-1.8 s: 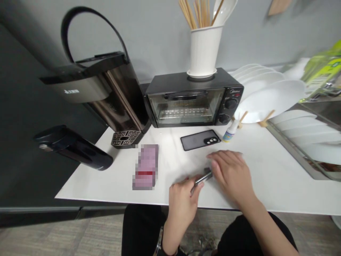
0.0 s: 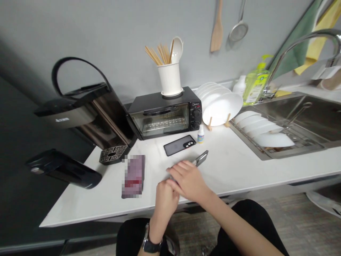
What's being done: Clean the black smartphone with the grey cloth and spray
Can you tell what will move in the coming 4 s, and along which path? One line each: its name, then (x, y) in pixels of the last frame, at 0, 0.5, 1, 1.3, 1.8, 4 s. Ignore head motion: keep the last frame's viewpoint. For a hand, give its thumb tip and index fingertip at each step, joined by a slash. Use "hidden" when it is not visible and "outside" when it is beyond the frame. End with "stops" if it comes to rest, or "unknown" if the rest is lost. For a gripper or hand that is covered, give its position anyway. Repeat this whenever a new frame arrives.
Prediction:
grey cleaning cloth: (170, 173) (196, 158) (173, 174) (176, 186) (183, 167) (191, 152)
left hand: (175, 180)/(179, 185) (191, 166)/(192, 162) (185, 172)/(190, 172) (184, 177)/(185, 174) (184, 172)/(187, 176) (181, 171)/(183, 168)
right hand: (165, 180)/(168, 175) (205, 153)/(187, 155) (170, 169)/(171, 167) (170, 168)/(174, 170) (174, 155)/(179, 162) (165, 166)/(167, 169)

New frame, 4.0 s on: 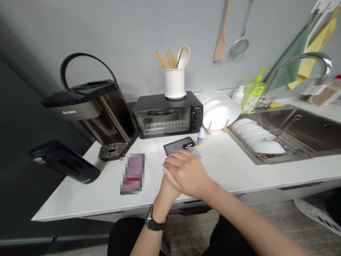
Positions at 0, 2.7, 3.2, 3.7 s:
grey cleaning cloth: (194, 153) (180, 170) (188, 162) (176, 175)
left hand: (182, 171)/(184, 168) (186, 173)/(187, 178) (188, 172)/(187, 183) (186, 173)/(188, 177)
right hand: (168, 164)/(170, 167) (177, 159)/(177, 166) (183, 155)/(181, 163) (177, 164)/(174, 166)

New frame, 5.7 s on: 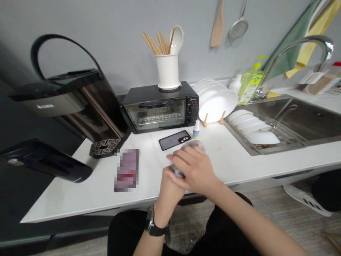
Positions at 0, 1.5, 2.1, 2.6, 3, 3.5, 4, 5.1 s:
black smartphone: hidden (198, 158) (180, 169) (185, 163) (188, 168) (200, 161) (178, 178) (175, 178)
grey cleaning cloth: (192, 145) (192, 163) (179, 167) (191, 155) (194, 163) (191, 163) (193, 161) (191, 166)
right hand: (169, 170)/(170, 166) (172, 174)/(168, 168) (179, 164)/(175, 157) (183, 161)/(180, 156) (188, 162)/(187, 162) (183, 173)/(181, 164) (182, 177)/(176, 163) (181, 187)/(174, 172)

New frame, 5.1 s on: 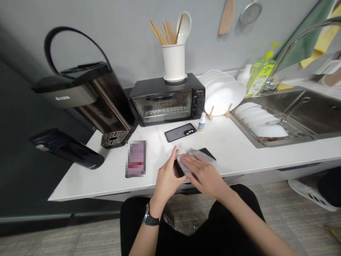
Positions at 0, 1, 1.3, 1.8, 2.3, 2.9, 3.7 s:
black smartphone: (180, 167) (189, 157) (194, 162) (197, 167) (197, 169) (195, 169) (191, 163)
left hand: (184, 174)/(174, 147) (186, 160)/(189, 157) (192, 169)/(197, 165) (194, 175)/(199, 172) (192, 176)/(197, 171) (190, 175)/(195, 171) (187, 174)/(189, 171)
right hand: (186, 175)/(179, 161) (196, 158)/(191, 142) (205, 158)/(190, 144) (203, 155)/(190, 147) (203, 163)/(189, 147) (199, 162)/(186, 149) (195, 144)/(185, 148)

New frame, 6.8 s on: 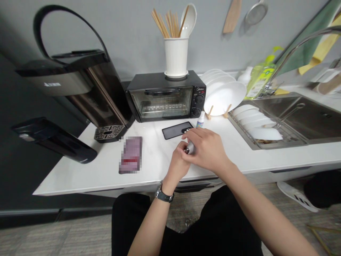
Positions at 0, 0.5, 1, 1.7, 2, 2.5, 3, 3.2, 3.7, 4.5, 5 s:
black smartphone: (187, 150) hidden hidden (195, 154) (186, 161) (200, 152) (182, 163) (206, 152) (205, 151) (202, 150) (187, 158)
grey cleaning cloth: (191, 147) (204, 135) (206, 133) (201, 146) (205, 153) (191, 154) (189, 154) (194, 151) (192, 150) (192, 151) (201, 150)
left hand: (192, 151)/(194, 148) (188, 149)/(188, 143) (192, 152)/(193, 149) (195, 163)/(192, 145) (187, 163)/(189, 141) (181, 164)/(181, 139) (188, 167)/(178, 138) (186, 167)/(179, 137) (186, 166)/(180, 138) (183, 165)/(179, 138) (186, 166)/(180, 139)
right hand: (181, 150)/(180, 143) (178, 153)/(180, 156) (184, 152)/(185, 153) (204, 150)/(199, 146) (187, 168)/(185, 154) (182, 170)/(179, 156) (184, 169)/(187, 148) (181, 173)/(185, 149) (181, 166)/(184, 148) (175, 172)/(179, 152) (187, 164)/(191, 147)

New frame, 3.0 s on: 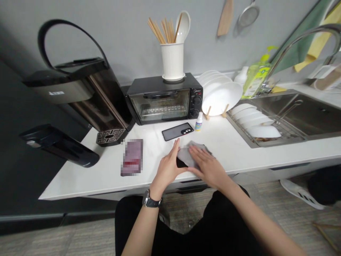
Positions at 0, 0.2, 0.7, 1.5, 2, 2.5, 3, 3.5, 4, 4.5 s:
black smartphone: (182, 164) (205, 152) (205, 151) (201, 150) (187, 158) (188, 157) (191, 156) (173, 143) (179, 140) (176, 149)
grey cleaning cloth: (189, 154) (193, 151) (191, 150) (192, 151) (200, 150) (201, 149) (214, 149) (219, 152) (226, 150) (226, 150)
translucent black-rimmed phone case: (177, 132) (177, 132) (177, 132) (177, 132) (177, 132) (177, 132) (177, 132) (177, 132) (177, 132) (186, 151)
left hand: (188, 167)/(178, 139) (187, 167)/(178, 138) (186, 166)/(180, 139) (184, 165)/(179, 139) (187, 166)/(180, 140) (186, 166)/(178, 139) (187, 167)/(184, 143) (162, 154)/(167, 146) (169, 149)/(174, 141) (174, 162)/(175, 150)
right hand: (184, 169)/(187, 149) (181, 173)/(185, 149) (182, 166)/(184, 149) (176, 172)/(179, 153) (188, 164)/(190, 147) (186, 165)/(192, 148) (208, 157)/(210, 143) (210, 145)/(203, 140) (187, 152)/(185, 144) (196, 140)/(195, 140)

